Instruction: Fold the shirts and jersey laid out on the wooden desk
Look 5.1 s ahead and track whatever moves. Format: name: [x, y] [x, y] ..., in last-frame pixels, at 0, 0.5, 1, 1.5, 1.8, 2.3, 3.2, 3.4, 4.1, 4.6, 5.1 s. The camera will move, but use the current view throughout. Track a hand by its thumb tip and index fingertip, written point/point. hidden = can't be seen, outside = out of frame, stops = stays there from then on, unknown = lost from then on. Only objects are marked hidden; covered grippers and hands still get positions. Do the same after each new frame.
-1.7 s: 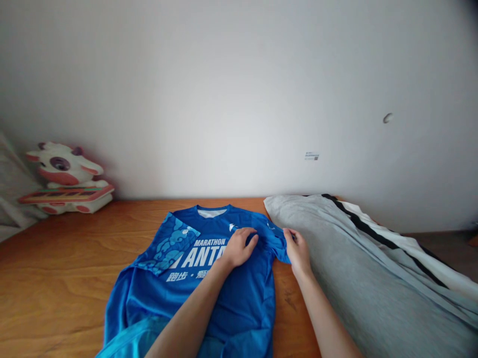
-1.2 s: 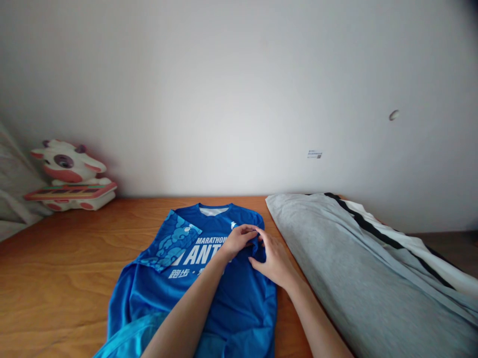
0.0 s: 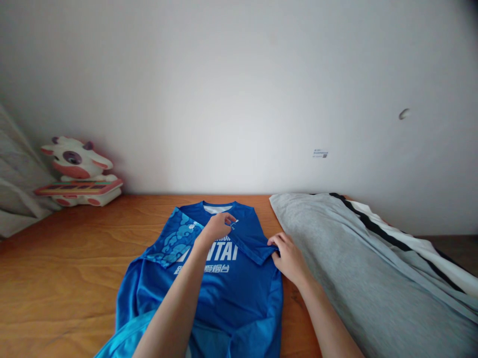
blue marathon jersey: [211, 280] [211, 280] [210, 281] [211, 280] [210, 280] [207, 275] [212, 273] [214, 272] [221, 271] stops
left hand: [226, 231]/[235, 223] [221, 231]/[229, 225] [252, 271]/[248, 261] [264, 243]/[262, 242] [261, 237]/[259, 228] [263, 222]/[259, 212] [264, 228]/[257, 217] unknown
right hand: [279, 251]/[267, 246] [280, 258]/[270, 256] [276, 259]/[271, 257] [269, 248]/[270, 255] [269, 248]/[266, 245] [271, 245]/[265, 241] [273, 242]/[270, 240] [277, 240]/[274, 238] [281, 238]/[277, 231] [260, 242]/[263, 228] [238, 225]/[245, 216]

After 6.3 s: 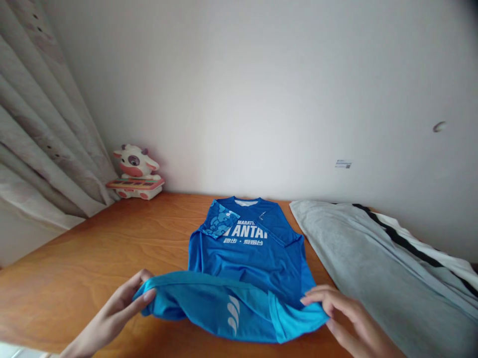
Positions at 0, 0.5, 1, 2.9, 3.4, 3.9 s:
blue marathon jersey: [243, 268] [243, 282] [243, 280] [243, 272] [241, 279] [237, 289]
left hand: [150, 293]/[149, 301] [145, 314]/[148, 317] [159, 294]/[166, 285] [160, 292]/[163, 288] [135, 319]/[145, 293] [163, 288]/[163, 280]

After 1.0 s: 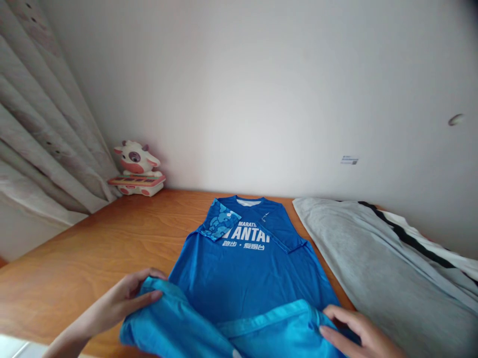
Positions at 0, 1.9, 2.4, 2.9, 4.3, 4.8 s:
blue marathon jersey: [245, 278] [245, 270] [242, 276] [239, 286] [240, 284] [241, 277]
left hand: [160, 291]/[167, 281] [161, 289]/[164, 285] [136, 315]/[147, 289] [164, 284]/[165, 276] [160, 248]/[157, 241] [177, 238]/[179, 238]

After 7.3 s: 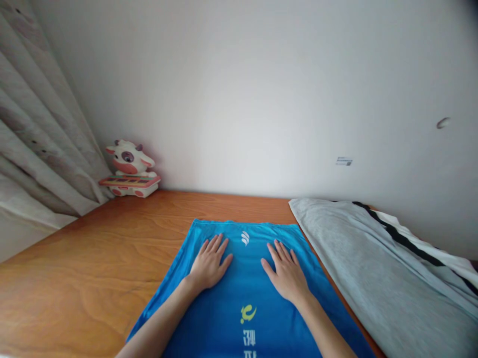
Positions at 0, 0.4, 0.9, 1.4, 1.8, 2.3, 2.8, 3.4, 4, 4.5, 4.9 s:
blue marathon jersey: [246, 288] [246, 286] [247, 280] [247, 281] [246, 283] [246, 283] [247, 281] [248, 290] [266, 298] [392, 278] [396, 281]
right hand: [265, 260]/[270, 244] [276, 250]/[280, 239] [260, 234]/[263, 224] [286, 229]/[286, 224] [288, 229]/[286, 226] [288, 231]/[288, 228] [287, 238]/[288, 233] [296, 262]/[295, 260] [336, 283]/[330, 283] outside [351, 272]/[351, 274]

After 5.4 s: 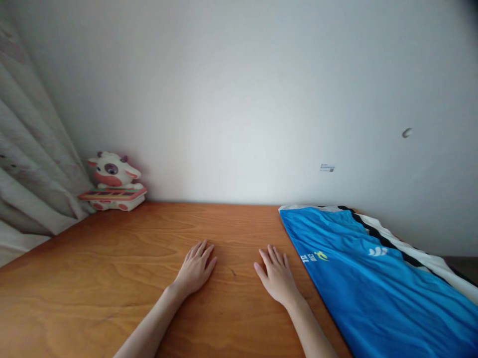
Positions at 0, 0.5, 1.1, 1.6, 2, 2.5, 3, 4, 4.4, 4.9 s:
blue marathon jersey: [377, 281] [377, 281] [377, 281] [377, 281] [377, 281] [377, 281] [360, 268] [260, 286] [249, 270] [239, 278]
left hand: [214, 259]/[213, 247] [215, 260]/[213, 248] [216, 251]/[217, 245] [216, 255]/[219, 252] [217, 255]/[219, 253] [216, 256]/[219, 255] [215, 257]/[219, 257] [234, 288]/[238, 270] [220, 249]/[217, 244] [239, 302]/[237, 251]
right hand: [258, 265]/[260, 251] [261, 268]/[261, 256] [262, 266]/[262, 256] [266, 264]/[264, 258] [267, 265]/[264, 260] [267, 262]/[264, 259] [323, 244]/[334, 241] [246, 265]/[245, 256] [255, 279]/[257, 249] [242, 268]/[238, 269]

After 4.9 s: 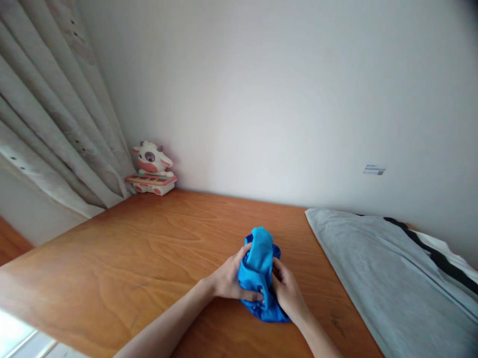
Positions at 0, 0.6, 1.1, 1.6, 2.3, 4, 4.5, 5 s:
blue marathon jersey: [260, 275] [173, 219] [175, 235] stops
gray shirt: [400, 286] [400, 286] [400, 286] [459, 330] hidden [246, 257] [180, 196] [183, 222]
left hand: [259, 301]/[260, 248] [166, 219]/[184, 212] [240, 249]/[241, 239] [249, 270]/[252, 252] [252, 279]/[249, 239] [246, 258]/[248, 244] [184, 202]/[181, 195] [176, 234]/[176, 221]
right hand: [265, 267]/[259, 267] [276, 258]/[274, 255] [296, 252]/[294, 248] [366, 269]/[367, 273] [322, 250]/[321, 254] [266, 271]/[263, 256] [275, 261]/[273, 252] [272, 265]/[269, 256]

